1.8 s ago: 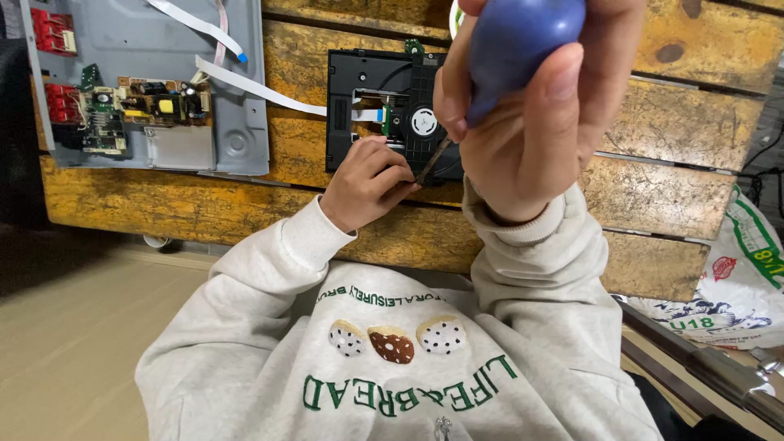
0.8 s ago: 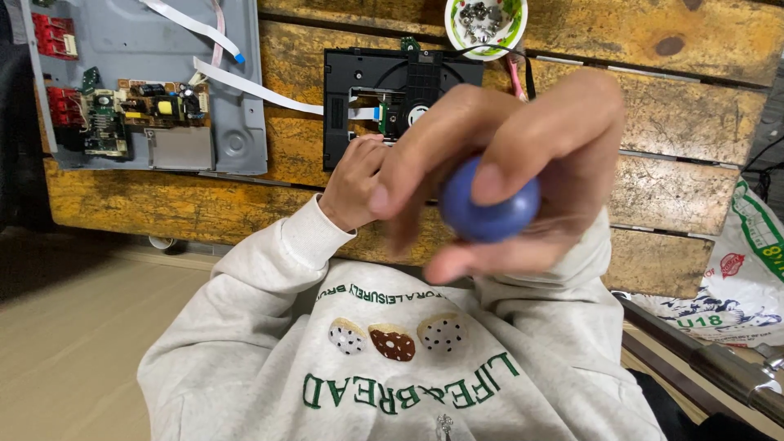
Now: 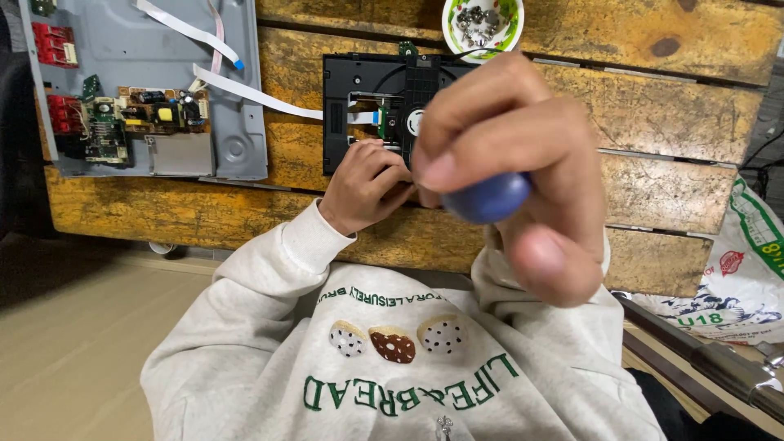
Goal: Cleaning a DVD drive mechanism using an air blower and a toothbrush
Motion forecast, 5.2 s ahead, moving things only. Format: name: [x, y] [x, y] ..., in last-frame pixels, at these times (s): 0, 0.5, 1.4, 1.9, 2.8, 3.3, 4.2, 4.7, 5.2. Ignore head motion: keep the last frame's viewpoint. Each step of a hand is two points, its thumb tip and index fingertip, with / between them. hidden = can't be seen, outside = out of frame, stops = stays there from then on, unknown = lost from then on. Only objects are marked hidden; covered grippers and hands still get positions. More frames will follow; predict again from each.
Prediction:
blue-handled screwdriver: [480, 196] [505, 188] [498, 171] [461, 173] [491, 175] [503, 206] [481, 217] [475, 219] [467, 259]
left hand: [416, 182]/[407, 174] [417, 180]/[406, 176] [416, 184]/[399, 176] [418, 183]/[408, 174] [415, 179]/[409, 172] [414, 179]/[407, 174] [406, 177]/[409, 165] [414, 200]/[403, 172] [408, 175]/[402, 171]
right hand: [528, 242]/[437, 184] [495, 292]/[446, 154] [483, 230]/[502, 143] [456, 244]/[442, 123] [548, 238]/[443, 85] [455, 254]/[500, 164] [459, 274]/[408, 210] [483, 312]/[447, 213] [492, 323]/[424, 258]

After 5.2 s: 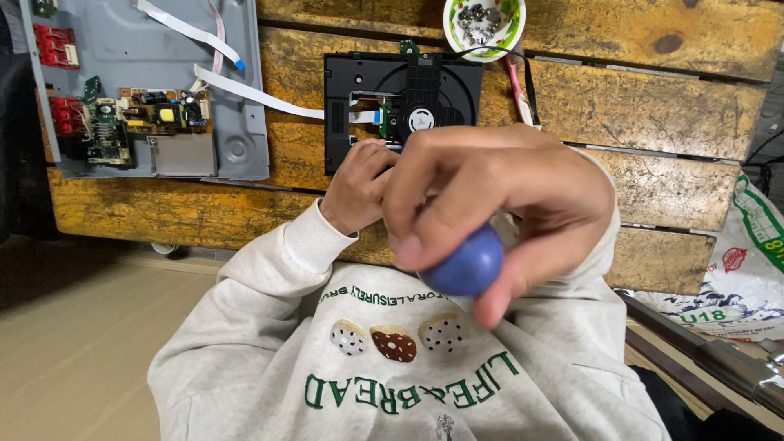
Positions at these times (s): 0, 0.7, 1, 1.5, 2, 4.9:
blue-handled screwdriver: [463, 260] [480, 235] [468, 248] [566, 294] [577, 142] hidden
black DVD drive mechanism: [402, 113] [401, 112] [403, 114] [404, 116] [403, 117] [430, 116]
left hand: [408, 174]/[401, 171] [411, 177]/[404, 173] [406, 173]/[405, 173] [419, 181]/[409, 175] [419, 182]/[409, 176] [413, 117]/[407, 86]
right hand: [488, 323]/[421, 259] [508, 304]/[444, 242] [464, 324]/[444, 235] [532, 332]/[546, 308] [508, 153]/[531, 131] outside

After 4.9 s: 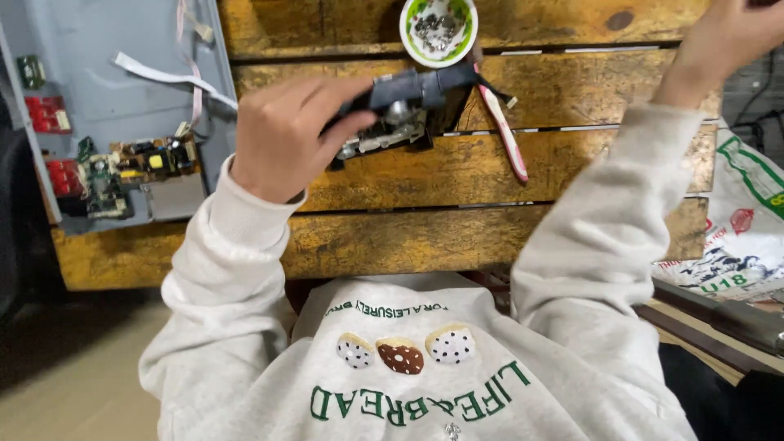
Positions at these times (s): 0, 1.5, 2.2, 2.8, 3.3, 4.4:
black DVD drive mechanism: [392, 108] [380, 104] [347, 104] [370, 111] [364, 111] [348, 126]
pink toothbrush: [502, 123] [478, 125] [423, 143] [474, 114] [502, 89] [306, 109]
left hand: [375, 111]/[366, 83] [322, 134]/[315, 111] [309, 144]/[298, 129] [334, 164]/[316, 149] [325, 158]/[317, 142] [327, 156]/[312, 146]
right hand: outside [518, 136]/[511, 118] [459, 159]/[454, 142] [497, 140]/[506, 123] [552, 85]/[534, 79] [311, 152]/[337, 77]

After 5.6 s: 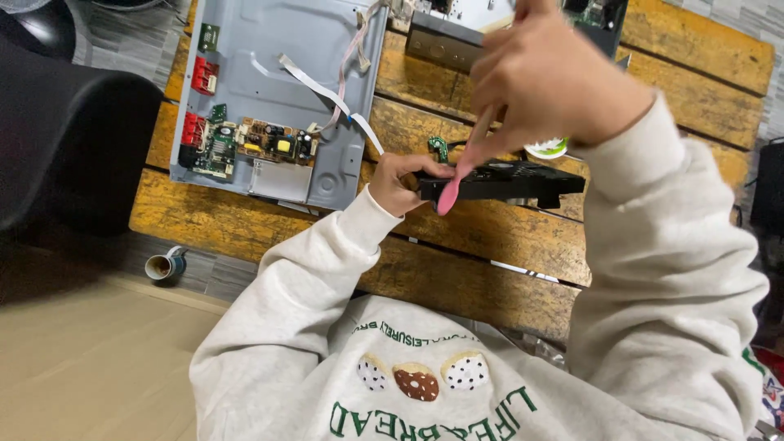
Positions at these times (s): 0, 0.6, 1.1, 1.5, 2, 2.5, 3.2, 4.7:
black DVD drive mechanism: [496, 183] [497, 178] [496, 162] [489, 160] [492, 166] [479, 147] [477, 161] [487, 169]
pink toothbrush: [475, 141] [476, 133] [587, 101] [627, 129] [603, 125] [614, 96] [611, 113] [591, 194]
left hand: [451, 193]/[450, 175] [451, 191]/[445, 174] [450, 170]/[447, 156] [447, 166]/[445, 156] [448, 177]/[443, 163] [445, 166]/[430, 154] [443, 171]/[437, 161] [450, 179]/[445, 165]
right hand: [460, 180]/[499, 127] [457, 169]/[501, 118] [553, 105]/[632, 93] [611, 131]/[671, 132] [592, 141]/[637, 113] [608, 95]/[661, 83] [593, 135]/[632, 105] [586, 220]/[588, 203]

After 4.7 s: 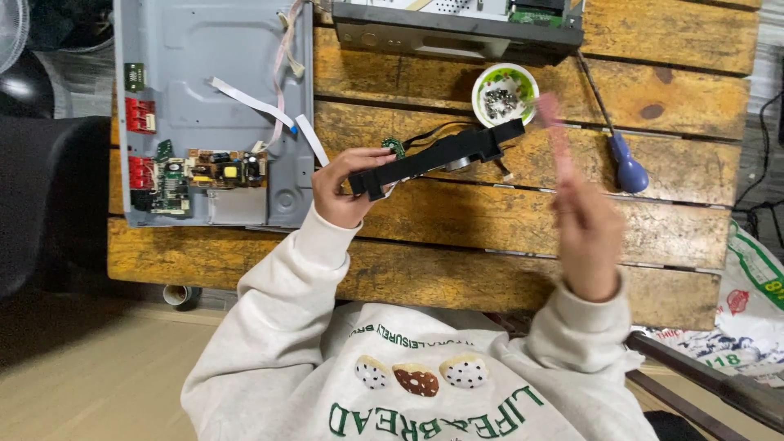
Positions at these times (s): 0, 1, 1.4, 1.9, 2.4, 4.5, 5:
black DVD drive mechanism: [435, 159] [452, 141] [503, 156] [475, 139] [445, 130] [439, 117] [439, 117]
pink toothbrush: [562, 162] [537, 164] [552, 194] [495, 185] [480, 160] [451, 156] [450, 161]
left hand: [398, 177]/[390, 163] [468, 141]/[430, 114] [456, 172]/[457, 141] [435, 176]/[414, 160] [413, 169]/[391, 150] unknown
right hand: [560, 191]/[560, 172] [535, 200]/[538, 172] [551, 223]/[566, 197] [511, 225]/[516, 197] [490, 210]/[490, 183] [481, 202]/[473, 166] [482, 203]/[474, 168]

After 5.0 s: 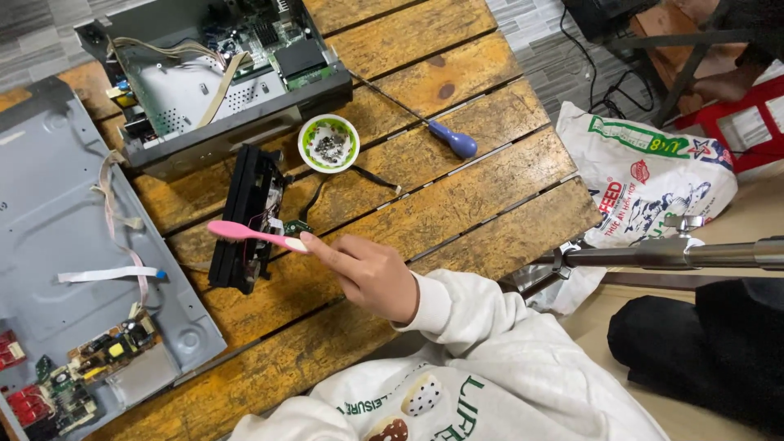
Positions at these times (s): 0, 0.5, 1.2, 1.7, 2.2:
black DVD drive mechanism: [247, 216] [247, 216] [264, 225] [258, 219] [263, 234]
pink toothbrush: [282, 241] [289, 242] [310, 235] [307, 237] [331, 184]
right hand: [337, 254]/[302, 236] [335, 264]/[308, 246] [349, 257]/[326, 240] [349, 251]/[327, 235] [361, 217]/[342, 192]

